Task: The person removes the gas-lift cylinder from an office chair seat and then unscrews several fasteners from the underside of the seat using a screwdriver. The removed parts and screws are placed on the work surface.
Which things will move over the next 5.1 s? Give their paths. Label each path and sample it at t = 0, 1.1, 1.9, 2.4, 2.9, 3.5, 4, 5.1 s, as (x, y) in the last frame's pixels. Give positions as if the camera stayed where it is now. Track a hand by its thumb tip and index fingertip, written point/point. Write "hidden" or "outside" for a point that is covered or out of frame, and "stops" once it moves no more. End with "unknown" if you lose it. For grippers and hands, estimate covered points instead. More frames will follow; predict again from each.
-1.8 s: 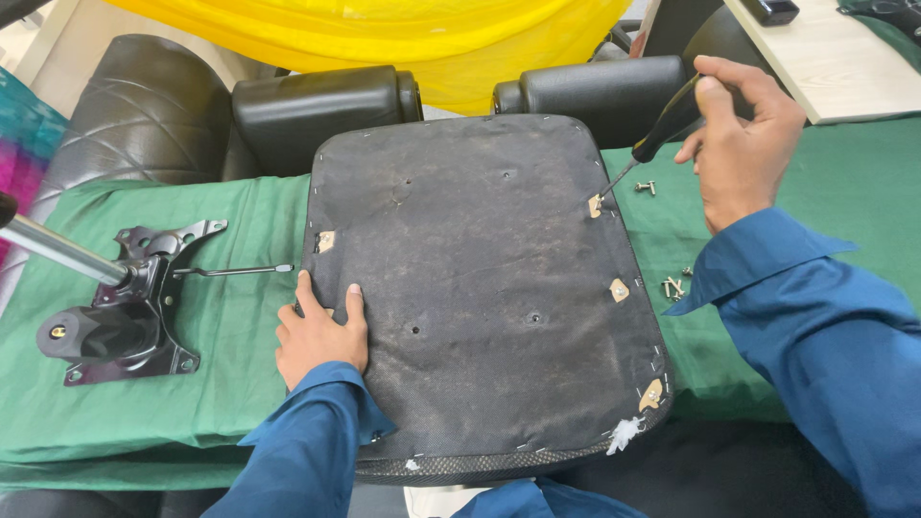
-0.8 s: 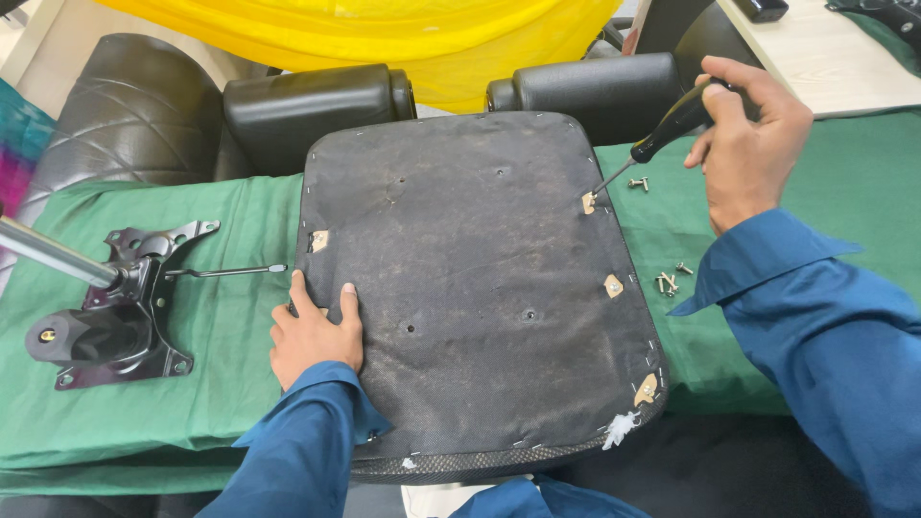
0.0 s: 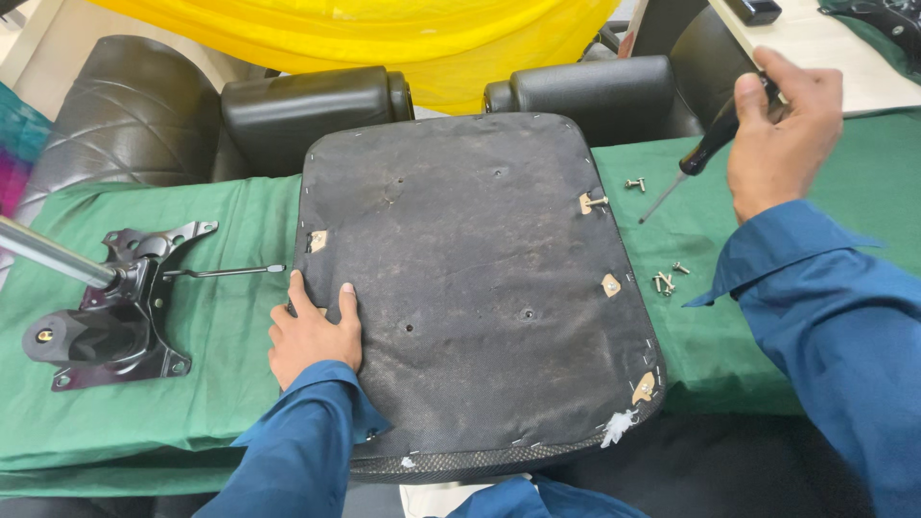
black-handled screwdriver: (701, 154) (636, 265) (635, 261) (635, 259) (635, 259) (635, 256) (633, 249) (678, 200)
small silver screw: (596, 203) (596, 203) (586, 206) (640, 203) (706, 246) hidden hidden (695, 272)
right hand: (738, 88)/(755, 56) (638, 248)/(648, 241) (585, 204)/(591, 203) (645, 206)/(644, 202) (703, 258)/(708, 249) (643, 261)/(654, 255) (636, 260)/(645, 256) (705, 144)/(722, 135)

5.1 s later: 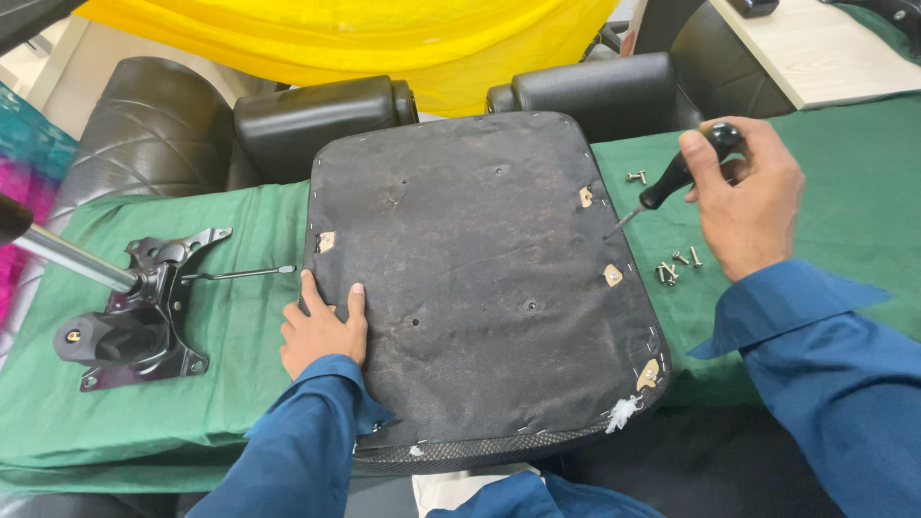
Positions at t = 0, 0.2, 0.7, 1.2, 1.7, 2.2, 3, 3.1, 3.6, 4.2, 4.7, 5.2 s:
black-handled screwdriver: (662, 189) (654, 210) (667, 204) (660, 224) (658, 231) (647, 233) (644, 230) (645, 227) (649, 224) (642, 225) stops
right hand: (688, 134)/(705, 125) (665, 165)/(693, 130) (664, 178)/(716, 124) (662, 192)/(708, 144) (655, 202)/(702, 160) (674, 199)/(694, 158) (676, 177)/(687, 152) (682, 175)/(689, 146) (691, 166)/(695, 142) (686, 180)/(689, 148) (695, 174)/(691, 148) (686, 165)/(685, 142)

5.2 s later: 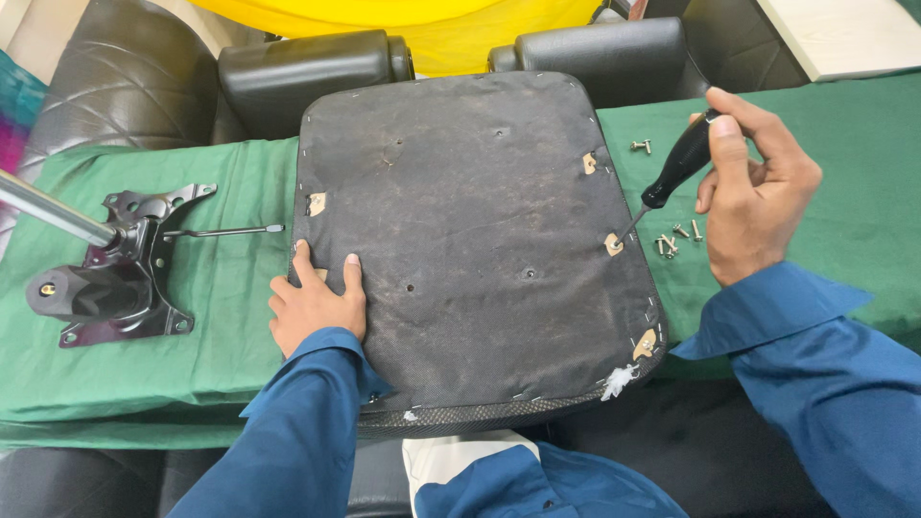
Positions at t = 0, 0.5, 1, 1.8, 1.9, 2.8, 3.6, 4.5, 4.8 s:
right hand: (715, 126)/(715, 102) (715, 119)/(711, 105) (689, 114)/(700, 94) (713, 124)/(712, 93) (697, 115)/(709, 90) (706, 112)/(718, 93) (710, 120)/(721, 98) (710, 117)/(718, 101) (698, 121)/(713, 111)

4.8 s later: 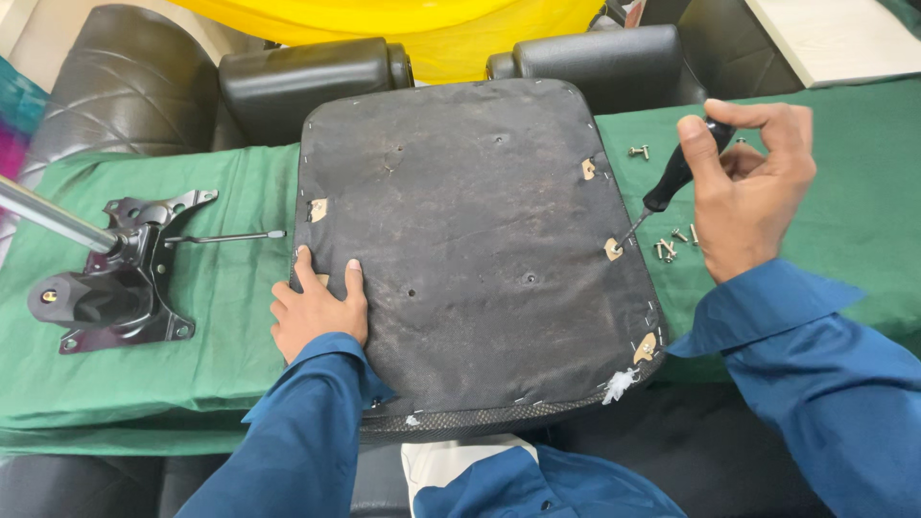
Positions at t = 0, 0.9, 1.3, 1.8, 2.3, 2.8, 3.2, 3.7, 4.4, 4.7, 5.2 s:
black-handled screwdriver: (665, 190) (666, 189) (672, 191) (675, 193) (680, 184) (678, 183) (676, 175) (680, 177) (678, 180) (671, 178) (662, 178)
left hand: (356, 267)/(298, 250) (357, 265)/(299, 250) (356, 268)/(298, 252) (364, 275)/(302, 250) (358, 286)/(303, 251) stops
right hand: (695, 121)/(711, 111) (695, 124)/(720, 105) (711, 129)/(730, 116) (711, 142)/(736, 114) (728, 146)/(742, 113) (726, 143)/(736, 112) (728, 126)/(727, 95) (736, 122)/(730, 105) (713, 110)/(728, 100) (719, 114)/(723, 103) (695, 112)/(697, 94)

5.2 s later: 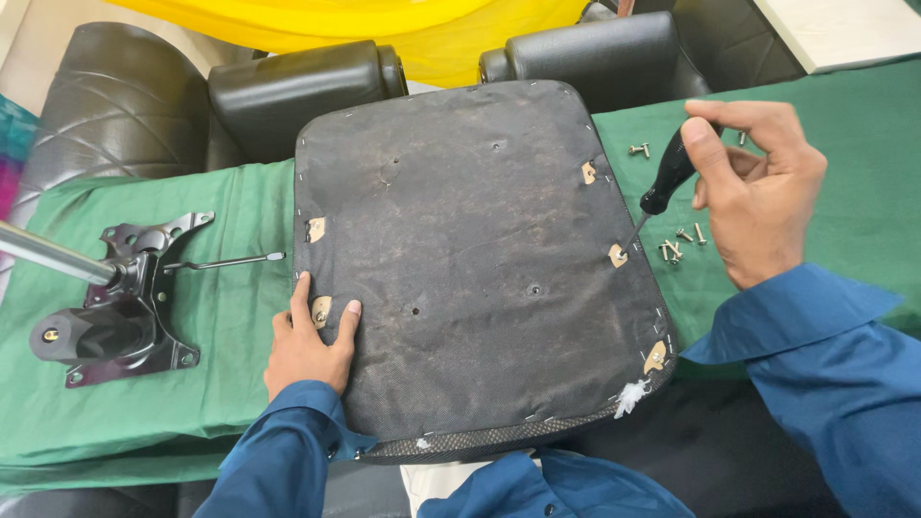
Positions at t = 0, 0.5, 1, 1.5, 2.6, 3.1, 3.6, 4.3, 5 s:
right hand: (692, 123)/(693, 105) (709, 119)/(722, 106) (713, 127)/(722, 111) (717, 122)/(738, 112) (732, 134)/(727, 108) (727, 131)/(714, 105) (728, 122)/(724, 104) (717, 125)/(725, 108) (728, 122)/(734, 107)

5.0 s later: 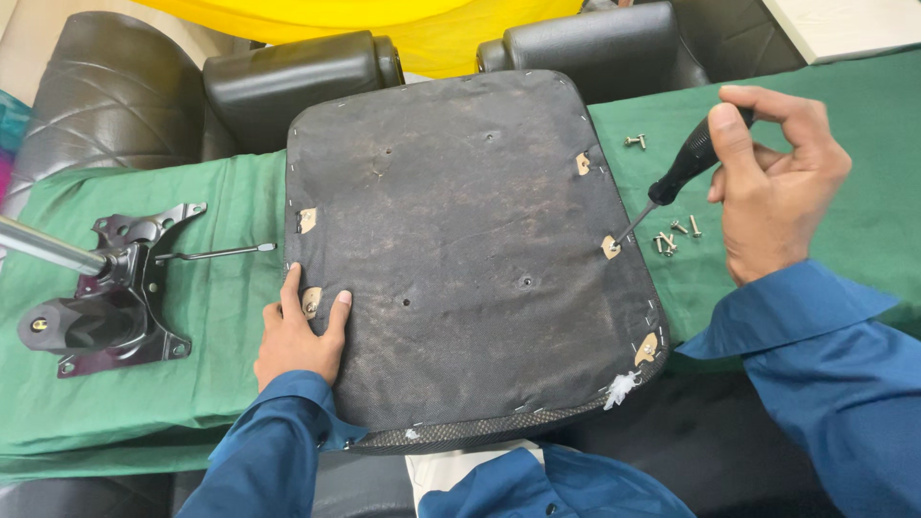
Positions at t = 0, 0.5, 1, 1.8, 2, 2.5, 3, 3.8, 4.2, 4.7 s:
right hand: (723, 111)/(730, 95) (707, 113)/(727, 99) (710, 101)/(729, 96) (709, 118)/(710, 90) (696, 102)/(715, 89) (708, 112)/(713, 98) (711, 120)/(714, 98) (704, 106)/(717, 96) (709, 108)/(715, 92) (709, 120)/(717, 96)

